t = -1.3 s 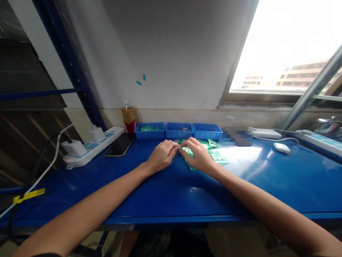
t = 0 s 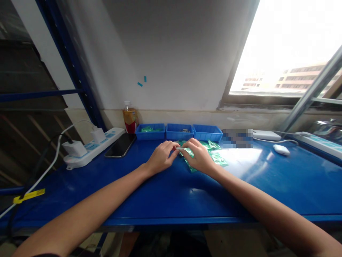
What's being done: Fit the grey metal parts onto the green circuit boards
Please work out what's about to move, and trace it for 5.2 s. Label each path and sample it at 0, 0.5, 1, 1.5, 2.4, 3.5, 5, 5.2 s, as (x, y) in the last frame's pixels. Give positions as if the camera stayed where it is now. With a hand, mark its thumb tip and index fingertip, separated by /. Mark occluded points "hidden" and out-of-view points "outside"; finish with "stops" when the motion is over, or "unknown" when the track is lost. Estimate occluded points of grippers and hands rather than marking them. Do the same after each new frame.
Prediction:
left hand: (179, 152)/(179, 148) (179, 151)/(178, 149) (179, 151)/(179, 147) (178, 150)/(178, 150) (177, 149)/(178, 151) (167, 146)/(163, 149) (179, 154)/(179, 152) (179, 153)/(179, 153)
right hand: (182, 150)/(182, 150) (182, 152)/(182, 147) (182, 150)/(181, 149) (182, 153)/(181, 148) (181, 152)/(180, 150) (192, 136)/(192, 137) (182, 154)/(181, 150) (182, 153)/(181, 151)

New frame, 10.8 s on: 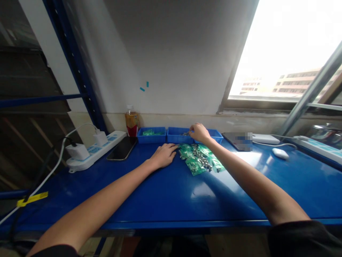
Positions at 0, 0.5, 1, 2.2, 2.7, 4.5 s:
small grey metal part: hidden hidden (176, 149) (182, 154) stops
left hand: (176, 152)/(179, 146) (176, 154)/(174, 150) (174, 149)/(173, 150) (181, 158)/(183, 153) (182, 155)/(182, 155) (182, 156)/(181, 157)
right hand: (190, 132)/(190, 131) (187, 135)/(187, 133) (191, 144)/(187, 144) (184, 155)/(183, 155) (185, 156)/(184, 153) unknown

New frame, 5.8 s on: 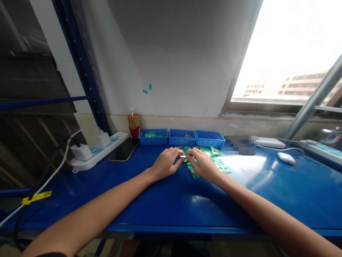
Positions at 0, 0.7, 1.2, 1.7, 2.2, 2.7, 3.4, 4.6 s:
small grey metal part: (183, 156) (183, 157) (184, 156) (184, 159) (184, 158) (183, 157) (183, 156) (188, 135)
left hand: (184, 160)/(184, 156) (184, 160)/(184, 156) (183, 157)/(182, 161) (183, 157)/(183, 162) (182, 156)/(181, 163) (185, 161)/(184, 156) (184, 160)/(184, 155) (183, 163)/(181, 157)
right hand: (187, 157)/(185, 157) (187, 157)/(187, 160) (186, 160)/(185, 156) (187, 159)/(185, 160) (186, 162)/(183, 160) (187, 156)/(186, 158) (187, 157)/(186, 159) (189, 134)/(190, 133)

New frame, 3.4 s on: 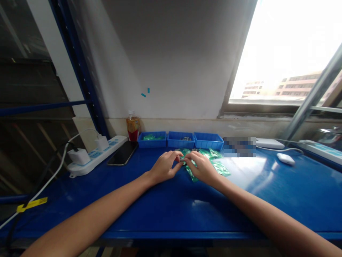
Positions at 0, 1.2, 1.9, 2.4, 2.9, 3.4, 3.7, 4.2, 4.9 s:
small grey metal part: (182, 158) (186, 138) hidden hidden hidden hidden hidden hidden hidden
left hand: (183, 163)/(183, 158) (182, 166)/(180, 160) (180, 165)/(176, 163) (181, 161)/(180, 165) (181, 163)/(182, 160) stops
right hand: (185, 160)/(185, 162) (187, 136)/(189, 136) (193, 156)/(192, 157) (184, 165)/(183, 162) (184, 162)/(185, 164) stops

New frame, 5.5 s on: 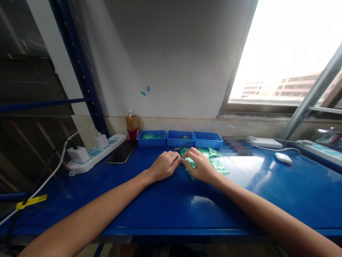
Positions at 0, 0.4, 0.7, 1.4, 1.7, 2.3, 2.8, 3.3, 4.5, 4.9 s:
small grey metal part: (182, 159) (181, 159) (182, 159) (182, 159) (181, 158) (187, 144) hidden hidden hidden hidden
left hand: (181, 160)/(181, 162) (181, 162)/(181, 160) (180, 159)/(181, 162) (180, 159)/(180, 161) (182, 162)/(182, 157) (182, 164)/(183, 157) (182, 170)/(185, 163) (178, 161)/(178, 159) (182, 163)/(182, 161) (183, 162)/(182, 162)
right hand: (184, 161)/(182, 159) (185, 159)/(184, 162) (184, 162)/(182, 159) (183, 162)/(183, 159) (184, 159)/(184, 161) (188, 146)/(188, 146) (184, 136)/(184, 134) (193, 159)/(192, 161) (184, 162)/(186, 163) (185, 164)/(185, 162)

